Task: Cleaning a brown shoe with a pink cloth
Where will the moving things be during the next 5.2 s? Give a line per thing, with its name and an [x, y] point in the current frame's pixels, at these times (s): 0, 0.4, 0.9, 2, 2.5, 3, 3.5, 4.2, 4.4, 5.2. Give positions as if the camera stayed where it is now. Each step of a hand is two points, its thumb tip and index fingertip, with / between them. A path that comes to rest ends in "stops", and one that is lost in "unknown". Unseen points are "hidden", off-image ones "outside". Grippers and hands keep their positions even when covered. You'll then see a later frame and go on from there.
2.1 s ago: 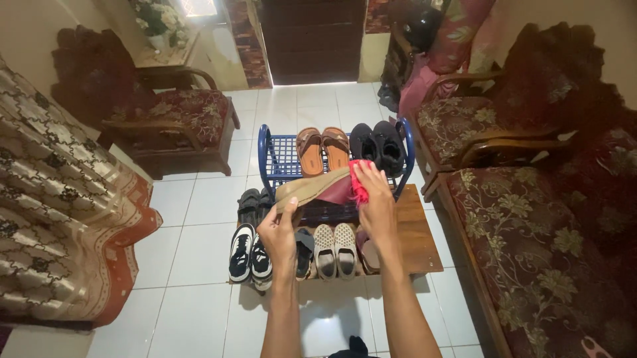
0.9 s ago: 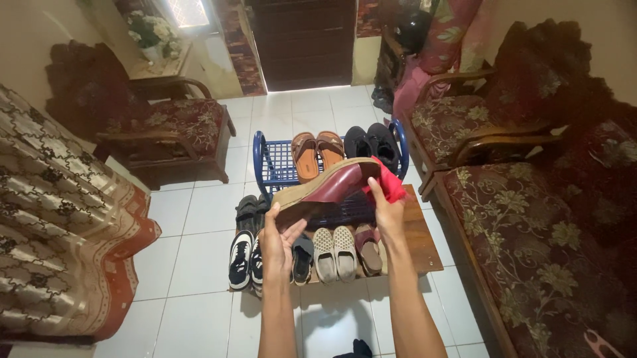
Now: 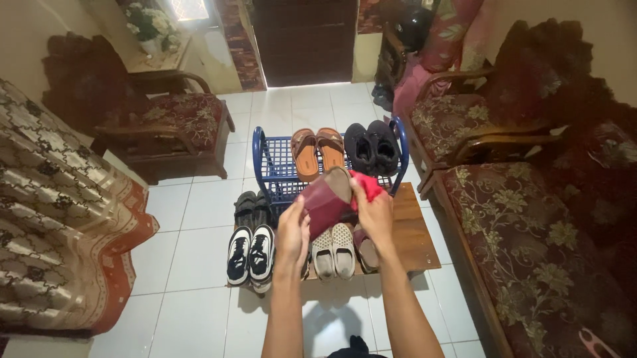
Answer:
maroon wedge sandal with tan sole: [323, 201] [311, 208] [314, 195] [291, 195] [290, 189] [284, 187] [284, 182] [301, 195] [310, 201] [303, 201]
pink cloth: [366, 187] [317, 198] [299, 214] [292, 218] [292, 217] [297, 222] [304, 210] [335, 196] [340, 181] [340, 183]
left hand: [298, 202]/[310, 203] [282, 196]/[316, 187] [267, 202]/[305, 190] [243, 203]/[287, 183] [240, 199]/[285, 179] [231, 200]/[278, 177] [231, 193]/[277, 169] [304, 206]/[297, 181] [310, 215]/[306, 190] [308, 206]/[301, 189]
right hand: [356, 181]/[358, 178] [317, 205]/[310, 182] [303, 212]/[293, 193] [296, 225]/[282, 203] [296, 226]/[282, 202] [300, 227]/[289, 208] [307, 218]/[299, 190] [333, 196]/[331, 171] [337, 181]/[337, 156] [342, 191]/[334, 160]

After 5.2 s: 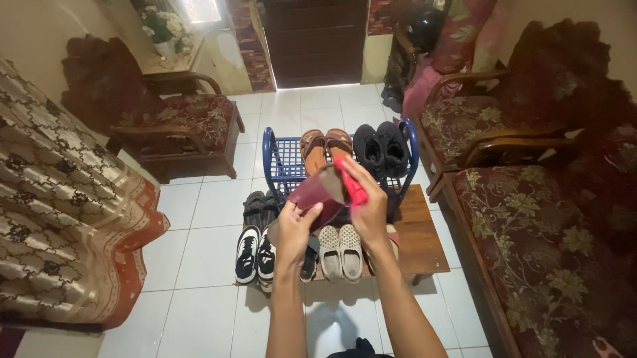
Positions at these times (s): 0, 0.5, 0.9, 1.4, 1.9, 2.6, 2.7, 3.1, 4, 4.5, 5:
maroon wedge sandal with tan sole: [314, 200] [304, 199] [294, 195] [314, 197] [328, 209] [296, 204] [293, 199] [304, 198] [310, 197] stops
pink cloth: [351, 183] [343, 193] [341, 200] [354, 192] [346, 198] [360, 185] [361, 188] [331, 196] [335, 199] [325, 203] [356, 191]
left hand: [319, 205]/[312, 188] [312, 206]/[304, 190] [297, 200]/[289, 184] [316, 205]/[311, 189] [337, 223]/[321, 191] [302, 200]/[288, 198] [294, 199]/[285, 205] [304, 201]/[301, 196] [301, 201]/[298, 198] [299, 201]/[297, 198] [292, 200]/[289, 194]
right hand: [354, 191]/[346, 160] [339, 192]/[335, 168] [338, 198]/[333, 178] [340, 188]/[345, 171] [347, 202]/[344, 169] [357, 192]/[354, 165] [358, 191]/[355, 166] [336, 201]/[328, 176] [332, 201]/[321, 182] [327, 204]/[316, 182] [360, 206]/[349, 173]

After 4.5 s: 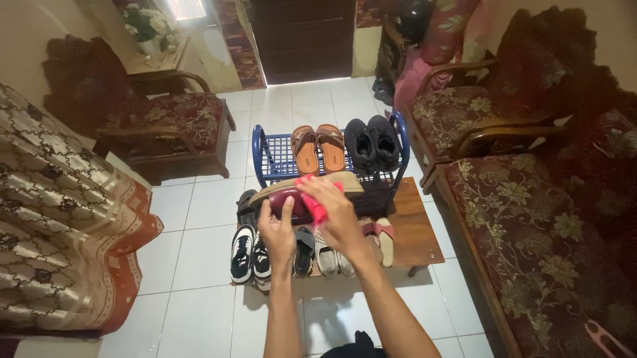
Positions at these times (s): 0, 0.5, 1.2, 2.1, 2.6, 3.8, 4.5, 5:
maroon wedge sandal with tan sole: [300, 195] [298, 192] [298, 193] [320, 192] [302, 192] [309, 197] [302, 193] [297, 189]
pink cloth: [314, 201] [345, 188] [339, 193] [310, 202] [358, 187] [363, 180] [322, 192] [365, 186]
left hand: [289, 200]/[287, 197] [281, 199]/[279, 193] [281, 200]/[280, 195] [303, 205]/[302, 197] [285, 199]/[284, 197] [290, 202]/[288, 197] [292, 199]/[290, 196] [270, 197]/[268, 193]
right hand: [317, 202]/[304, 180] [350, 203]/[338, 170] [345, 198]/[332, 173] [312, 206]/[298, 187] [362, 197]/[346, 172] [363, 178]/[352, 178] [319, 199]/[315, 169] [359, 183]/[351, 176]

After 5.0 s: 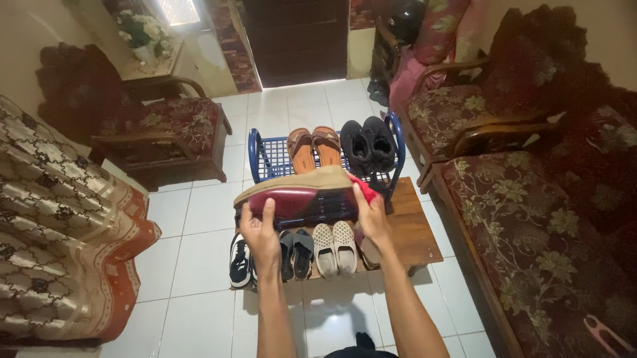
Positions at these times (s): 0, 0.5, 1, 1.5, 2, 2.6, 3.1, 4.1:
maroon wedge sandal with tan sole: [296, 192] [300, 195] [296, 190] [282, 193] [297, 187] [304, 180] [311, 201] [320, 194]
pink cloth: [363, 189] [357, 193] [354, 192] [346, 199] [329, 193] [316, 197] [334, 180] [367, 180]
left hand: [269, 201]/[266, 197] [286, 194]/[262, 187] [296, 195]/[289, 190] [296, 195]/[273, 191] [319, 200]/[275, 179] [309, 207]/[283, 175] [318, 218]/[309, 180] [316, 221]/[322, 187]
right hand: [357, 186]/[349, 178] [344, 187]/[338, 182] [342, 187]/[339, 180] [351, 185]/[343, 178] [323, 194]/[324, 170] [314, 209]/[305, 182] [334, 191]/[322, 163] [375, 177]/[372, 158]

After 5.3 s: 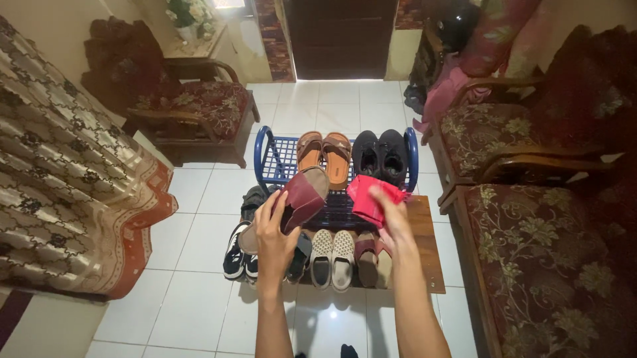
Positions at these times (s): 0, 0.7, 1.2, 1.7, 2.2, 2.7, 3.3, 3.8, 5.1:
maroon wedge sandal with tan sole: [295, 204] [285, 189] [282, 160] [287, 146] [289, 150] [286, 145] [250, 163] stops
pink cloth: [372, 199] [320, 183] [311, 182] [308, 160] [307, 161] [323, 161] [348, 167] [414, 214] [386, 280]
left hand: [297, 229]/[285, 192] [293, 210]/[278, 176] [296, 176]/[270, 154] [295, 161]/[285, 140] [295, 160]/[286, 145] [308, 155]/[284, 138] [338, 169]/[335, 156] [398, 198]/[400, 193] [378, 263]/[379, 263]
right hand: [375, 189]/[375, 183] [323, 193]/[311, 172] [309, 179]/[309, 174] [302, 163]/[307, 161] [303, 161]/[305, 163] [317, 158]/[319, 157] [358, 159]/[346, 144] [419, 217]/[419, 205] [379, 276]/[382, 269]

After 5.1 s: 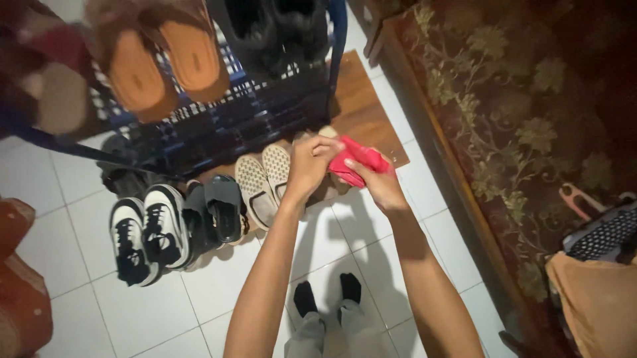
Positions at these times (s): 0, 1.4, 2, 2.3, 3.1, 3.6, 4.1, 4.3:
maroon wedge sandal with tan sole: [313, 171] [299, 137] [154, 212] [134, 248] outside outside outside [12, 225]
pink cloth: [357, 163] [336, 183] [307, 191] [122, 253] outside outside outside outside
left hand: [340, 147]/[341, 146] [288, 171]/[298, 160] [133, 228]/[161, 211] [139, 253]/[161, 225] [38, 287]/[81, 282] [5, 277]/[63, 256] [45, 239]/[86, 216] [13, 235]/[63, 200]
right hand: [348, 162]/[347, 152] [319, 172]/[312, 176] [306, 190]/[303, 172] [157, 270]/[91, 221] outside outside outside outside

